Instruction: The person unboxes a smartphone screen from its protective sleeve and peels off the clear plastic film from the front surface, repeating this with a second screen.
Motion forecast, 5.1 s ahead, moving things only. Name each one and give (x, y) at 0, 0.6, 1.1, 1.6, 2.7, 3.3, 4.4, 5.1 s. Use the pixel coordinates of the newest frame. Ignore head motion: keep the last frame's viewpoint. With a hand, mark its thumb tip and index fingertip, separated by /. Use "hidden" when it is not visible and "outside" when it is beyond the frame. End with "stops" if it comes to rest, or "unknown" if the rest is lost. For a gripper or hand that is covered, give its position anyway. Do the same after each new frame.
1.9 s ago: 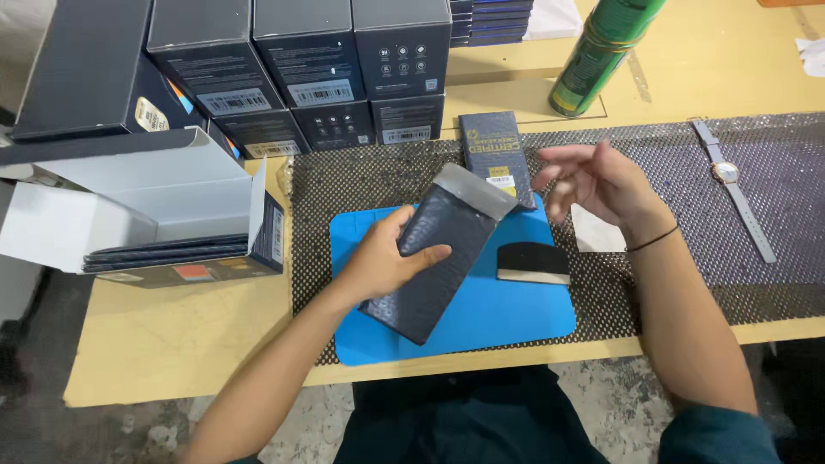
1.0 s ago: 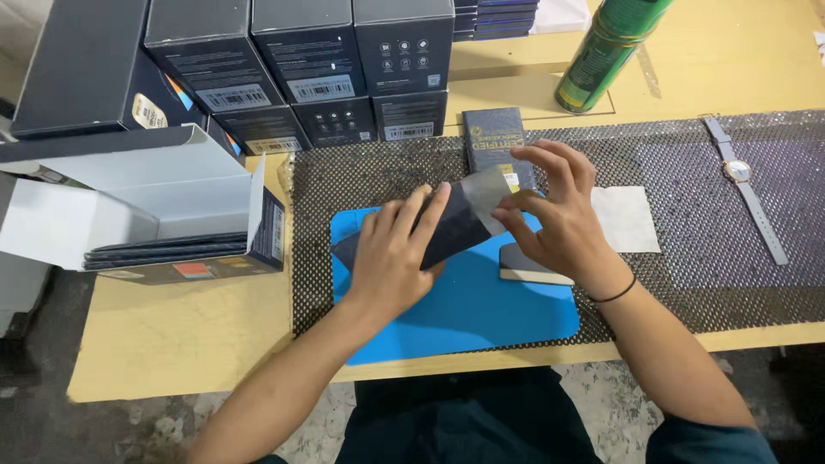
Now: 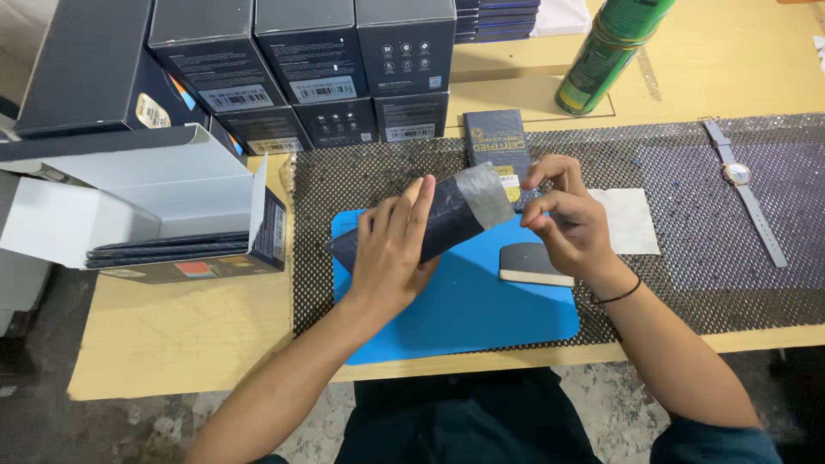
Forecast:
dark padded bubble sleeve: (429, 224) (430, 221) (431, 221) (430, 222) (431, 222) (431, 223) (421, 226) (355, 207)
left hand: (431, 253)/(431, 177) (432, 254)/(427, 172) (432, 251)/(427, 175) (428, 253)/(426, 180) (433, 252)/(429, 176) (432, 255)/(427, 180) (429, 222)/(462, 205) (430, 219)/(424, 193)
right hand: (530, 219)/(520, 221) (540, 208)/(536, 222) (538, 189)/(532, 183) (519, 195)/(510, 189) (543, 199)/(543, 192) (531, 194)/(522, 205) (499, 219)/(508, 218) (503, 211)/(505, 201)

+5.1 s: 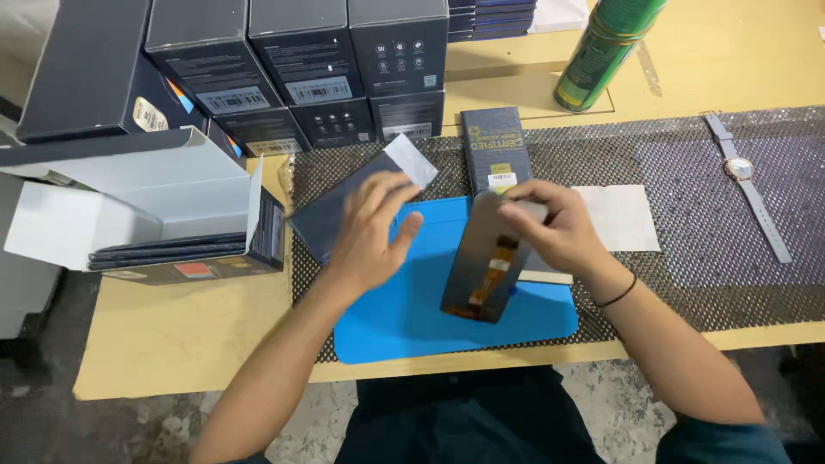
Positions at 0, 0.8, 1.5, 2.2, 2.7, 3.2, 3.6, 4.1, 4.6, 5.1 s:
smartphone screen with orange flex cable: (490, 258) (434, 225) (428, 226) (435, 215) (443, 207) (443, 212) (444, 211) (442, 212) (429, 232) (452, 210)
left hand: (425, 217)/(420, 192) (430, 227)/(390, 173) (445, 240)/(423, 225) (448, 253)/(447, 232) (451, 256)/(461, 249) (460, 261)/(469, 262) (461, 264)/(467, 264) (459, 262)/(465, 264) (437, 239)/(442, 220) (472, 291)/(479, 274)
right hand: (499, 209)/(501, 198) (460, 257)/(445, 245) (451, 264)/(440, 255) (457, 253)/(443, 237) (465, 246)/(449, 228) (473, 247)/(457, 235) (469, 249)/(454, 233) (470, 250)/(453, 234) (460, 262)/(444, 256) (475, 231)/(454, 219)

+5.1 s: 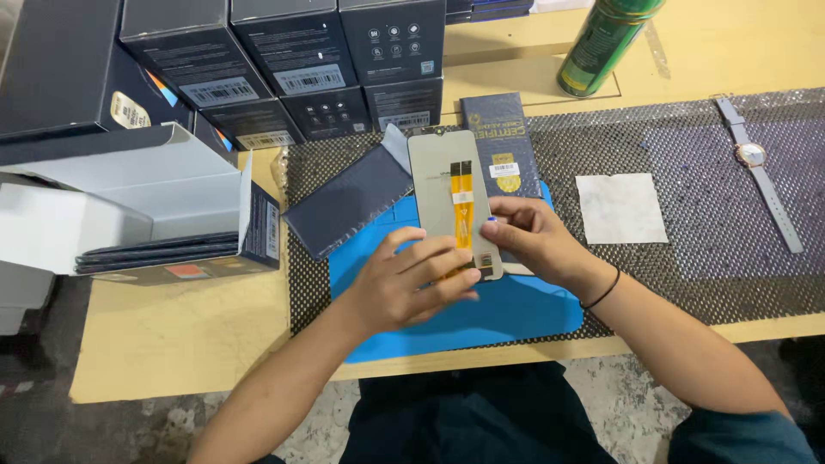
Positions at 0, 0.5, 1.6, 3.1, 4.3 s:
smartphone screen with orange flex cable: (455, 206) (464, 204) (444, 252) (489, 219) (433, 166)
clear protective film with yellow label: hidden hidden hidden (491, 218) (524, 215)
left hand: (477, 290)/(484, 274) (465, 271)/(482, 272) (469, 286)/(466, 269) (492, 290)/(485, 249) (457, 247)/(418, 178)
right hand: (479, 227)/(456, 215) (490, 240)/(470, 220) (465, 245)/(465, 275) (521, 176)/(525, 169) (619, 173)/(612, 168)

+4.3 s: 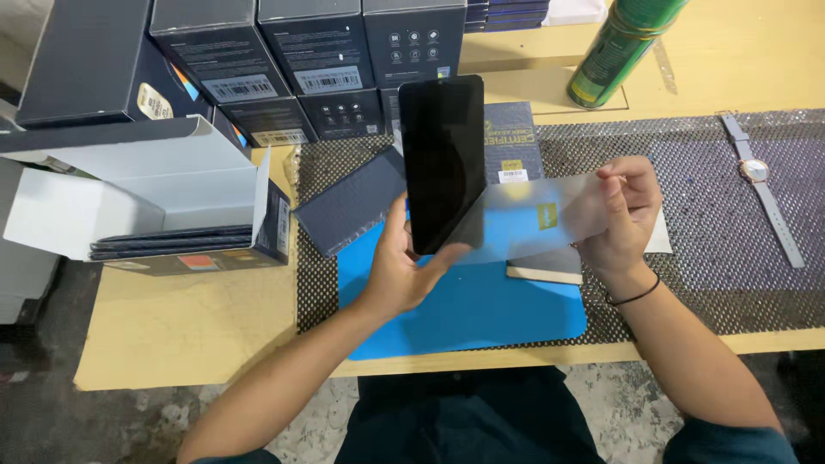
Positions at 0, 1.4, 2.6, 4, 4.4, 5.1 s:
smartphone screen with orange flex cable: (443, 165) (462, 175) (434, 154) (493, 205) (504, 212) (502, 214)
clear protective film with yellow label: (528, 218) (514, 223) (434, 304) (517, 222) (513, 215) (506, 214)
left hand: (465, 245)/(428, 177) (468, 252)/(448, 198) (454, 233)/(434, 181) (479, 268)/(470, 208) (480, 274)/(483, 222) (478, 272)/(486, 226)
right hand: (623, 180)/(616, 175) (597, 190)/(591, 185) (452, 375)/(431, 375) (587, 182)/(578, 174) (576, 161)/(568, 156) (570, 158)/(562, 154)

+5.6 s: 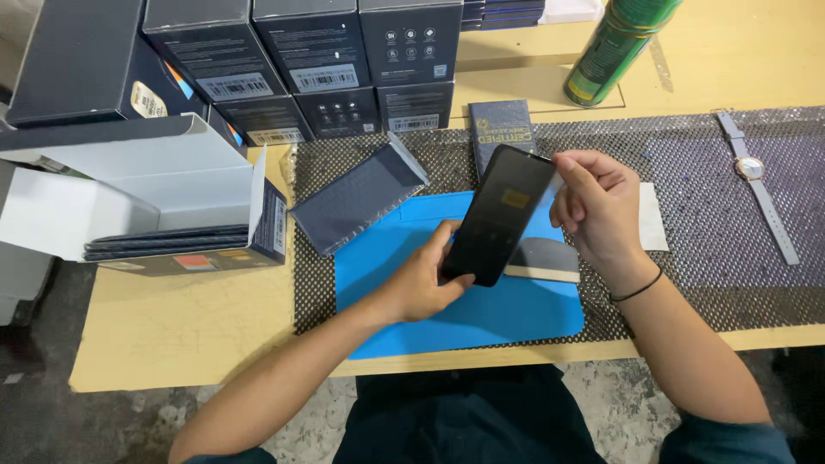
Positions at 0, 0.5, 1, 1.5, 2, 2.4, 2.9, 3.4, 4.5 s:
dark padded bubble sleeve: (360, 196) (360, 196) (360, 196) (360, 196) (360, 196) (360, 196) (360, 196) (373, 200) (364, 248)
smartphone screen with orange flex cable: (496, 215) (472, 190) (483, 200) (476, 194) (451, 177) (471, 187) (512, 200) (523, 189) (464, 273)
clear protective film with yellow label: (499, 215) (472, 190) (483, 200) (476, 194) (451, 177) (471, 187) (512, 200) (523, 189) (464, 273)
left hand: (474, 277)/(479, 230) (462, 255)/(460, 206) (464, 270)/(463, 217) (469, 261)/(459, 207) (458, 246)/(437, 188) (465, 255)/(455, 201) (469, 254)/(463, 200) (414, 214)/(389, 158) (459, 247)/(446, 209)
right hand: (562, 161)/(555, 157) (530, 200)/(520, 191) (511, 210)/(487, 199) (554, 181)/(544, 147) (538, 178)/(527, 193) (514, 207)/(503, 150) (535, 175)/(542, 135) (553, 168)/(577, 128) (471, 253)/(456, 196)

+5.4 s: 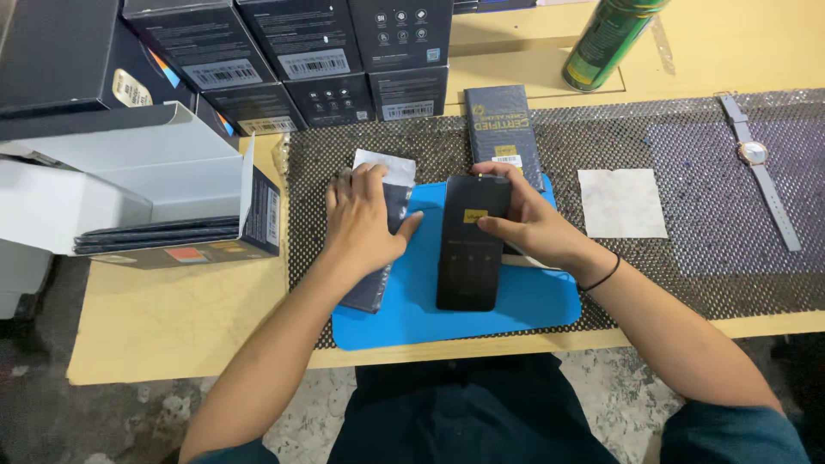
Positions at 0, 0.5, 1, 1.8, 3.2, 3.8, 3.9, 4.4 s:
dark padded bubble sleeve: (374, 232) (408, 260) (415, 263) (420, 258) (414, 253) (455, 263) stops
smartphone screen with orange flex cable: (473, 242) (526, 167) (531, 168) (514, 177) hidden hidden hidden hidden
clear protective film with yellow label: (473, 242) (526, 167) (531, 168) (514, 177) hidden hidden hidden hidden
left hand: (418, 218)/(385, 170) (445, 257)/(433, 180) (449, 258)/(430, 178) (467, 266)/(430, 181) (454, 265)/(428, 181) (416, 211)/(436, 198) (419, 215)/(436, 206) (416, 223)/(437, 213)
right hand: (480, 226)/(472, 167) (537, 177)/(576, 125) (576, 171)/(633, 141) (551, 173)/(604, 127) (453, 244)/(440, 214) (482, 204)/(480, 188) (484, 210)/(477, 197) (495, 225)/(477, 201)

